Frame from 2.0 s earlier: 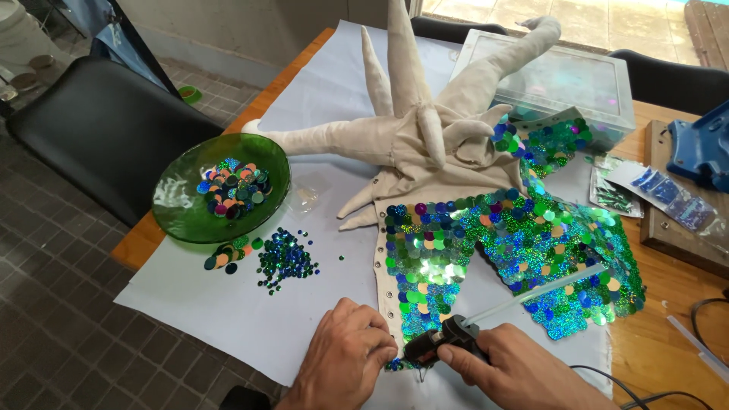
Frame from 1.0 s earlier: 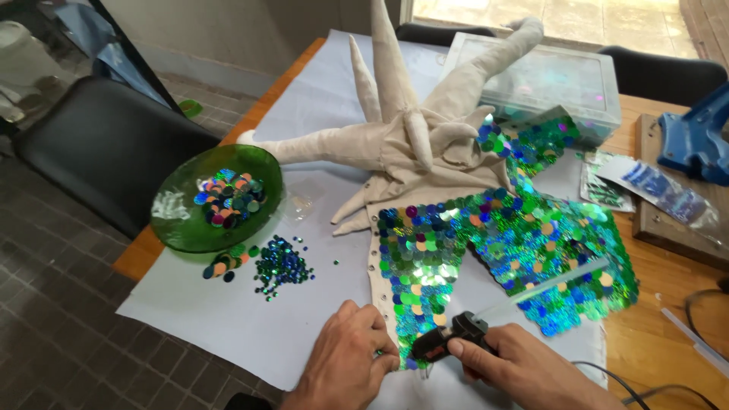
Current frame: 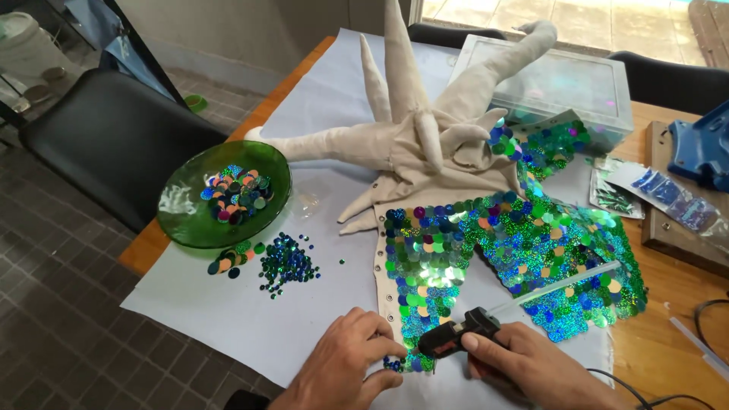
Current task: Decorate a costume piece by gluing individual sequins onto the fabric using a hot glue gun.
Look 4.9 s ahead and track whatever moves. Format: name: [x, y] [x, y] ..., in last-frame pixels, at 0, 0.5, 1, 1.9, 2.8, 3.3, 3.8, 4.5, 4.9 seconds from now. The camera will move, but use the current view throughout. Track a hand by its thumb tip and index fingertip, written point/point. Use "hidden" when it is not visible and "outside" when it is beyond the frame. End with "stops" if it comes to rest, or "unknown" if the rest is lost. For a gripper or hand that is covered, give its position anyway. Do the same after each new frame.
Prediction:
black hot glue gun: [461, 334] [461, 334] [462, 334] [462, 334] hidden hidden hidden [484, 386] [542, 298]
left hand: [401, 382]/[404, 356] [399, 383]/[402, 363] [394, 392]/[404, 358] [398, 365]/[403, 359] [374, 371]/[400, 360] [361, 373]/[400, 361] [345, 360]/[384, 347] [333, 358]/[351, 344] [356, 368]/[386, 351]
right hand: [459, 337]/[478, 384] [458, 338]/[479, 382] [459, 338]/[477, 382] [460, 338]/[476, 381] outside outside outside [469, 401]/[471, 395] [545, 336]/[512, 324]

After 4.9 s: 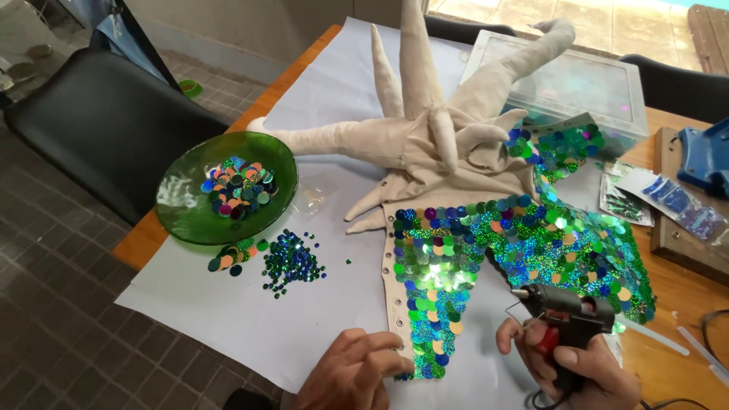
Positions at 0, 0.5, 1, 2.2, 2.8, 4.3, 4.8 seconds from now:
black hot glue gun: [566, 313] [556, 321] [539, 321] [530, 317] [528, 315] [467, 360] [458, 355]
left hand: [367, 376]/[399, 361] [363, 378]/[399, 350] [407, 393]/[401, 370] [364, 343]/[352, 331] [289, 285]/[288, 277] [402, 379]/[403, 365] [401, 387]/[404, 370]
right hand: [570, 354]/[533, 338] [560, 363]/[524, 341] [540, 363]/[509, 345] [528, 355]/[499, 320] [521, 352]/[495, 323] [472, 374]/[468, 391] [455, 364]/[496, 389]

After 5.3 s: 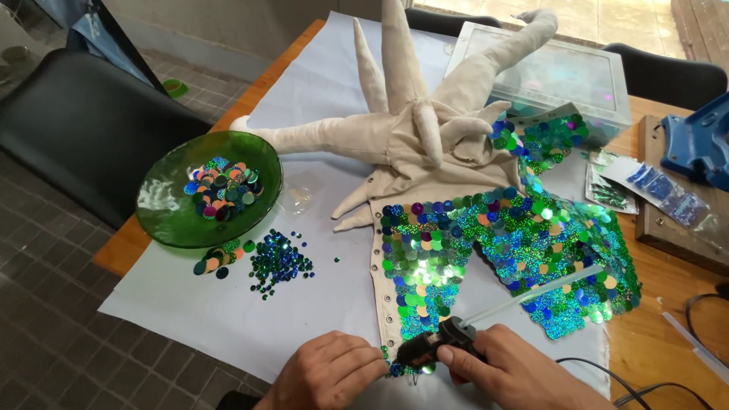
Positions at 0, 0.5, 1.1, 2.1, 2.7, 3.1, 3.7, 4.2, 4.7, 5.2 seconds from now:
black hot glue gun: [439, 344] [437, 340] [452, 342] [467, 335] [461, 342] [461, 340] [468, 341] [467, 342] [464, 343] [456, 344]
left hand: [385, 373]/[387, 365] [389, 372]/[391, 362] [394, 363]/[393, 362] [386, 406]/[389, 363] [387, 392]/[393, 363] [343, 347]/[377, 343] [282, 277]/[286, 262] [280, 269]/[283, 271] [313, 294]/[317, 302] [364, 337]/[365, 337]
right hand: [435, 350]/[461, 389] [430, 345]/[461, 389] [449, 347]/[466, 391] [484, 369]/[484, 349] [474, 355]/[476, 391] [478, 366]/[471, 362] [481, 341]/[472, 382] [476, 340]/[471, 389] [475, 344]/[476, 391] [463, 353]/[475, 395]

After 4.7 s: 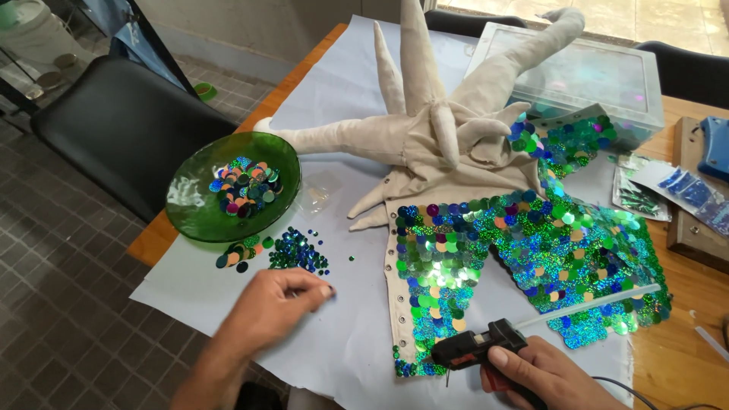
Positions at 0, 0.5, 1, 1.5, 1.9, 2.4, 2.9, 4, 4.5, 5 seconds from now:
black hot glue gun: [478, 346] [469, 347] [458, 343] [454, 342] [469, 345] [477, 342] [479, 342] [481, 332] stops
small blue sequin: [333, 293] [339, 299] [345, 306] stops
left hand: [328, 291]/[332, 299] [376, 334]/[377, 335] [408, 361]/[403, 353] [406, 363]/[403, 355] [410, 360]/[407, 353] [402, 351]/[401, 357] [404, 349]/[409, 355] [415, 388]/[410, 360] [384, 369]/[406, 346] [333, 312]/[335, 302]
right hand: [489, 348]/[490, 396] [476, 356]/[488, 399] [456, 345]/[476, 389] [447, 345]/[477, 396] [468, 346]/[481, 393] [479, 345]/[489, 393] [480, 344]/[491, 394] [485, 335]/[506, 386] [490, 360]/[487, 360] [501, 375]/[491, 323]

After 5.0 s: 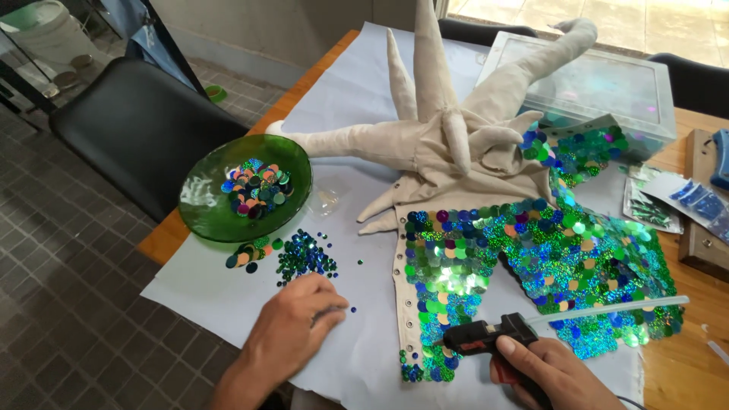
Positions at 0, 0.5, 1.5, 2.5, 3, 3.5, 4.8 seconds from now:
black hot glue gun: [491, 337] [493, 338] [476, 351] [487, 346] [482, 351] [470, 349] [492, 350]
left hand: [344, 313]/[346, 303] [334, 270]/[363, 259] [425, 361]/[420, 354] [421, 354]/[420, 357] [423, 359]/[424, 356] [421, 360]/[421, 353] [426, 359]/[423, 361]
right hand: [510, 383]/[501, 330] [510, 373]/[501, 358] [471, 359]/[491, 404] [486, 349]/[498, 397] [481, 355]/[496, 402] [463, 356]/[499, 399] [497, 359]/[513, 409]

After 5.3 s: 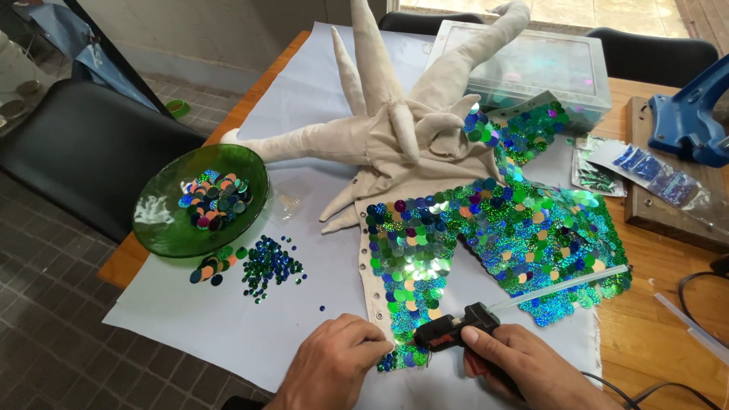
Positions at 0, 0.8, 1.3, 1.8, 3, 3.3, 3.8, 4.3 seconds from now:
black hot glue gun: [458, 329] [459, 329] [457, 331] [431, 332] [428, 327] [431, 328] [449, 324] [452, 327]
left hand: [381, 356]/[393, 342] [366, 341]/[388, 334] [387, 337]/[391, 348] [378, 348]/[376, 342] [384, 347]/[379, 342] [386, 347]/[382, 341] [371, 347]/[377, 334] [379, 355]/[381, 340]
right hand: [469, 365]/[461, 354] [462, 330]/[491, 380] [461, 331]/[486, 379] [428, 333]/[447, 380] [426, 327]/[446, 377] [429, 329]/[448, 377] [453, 327]/[466, 376] [465, 357]/[463, 344]

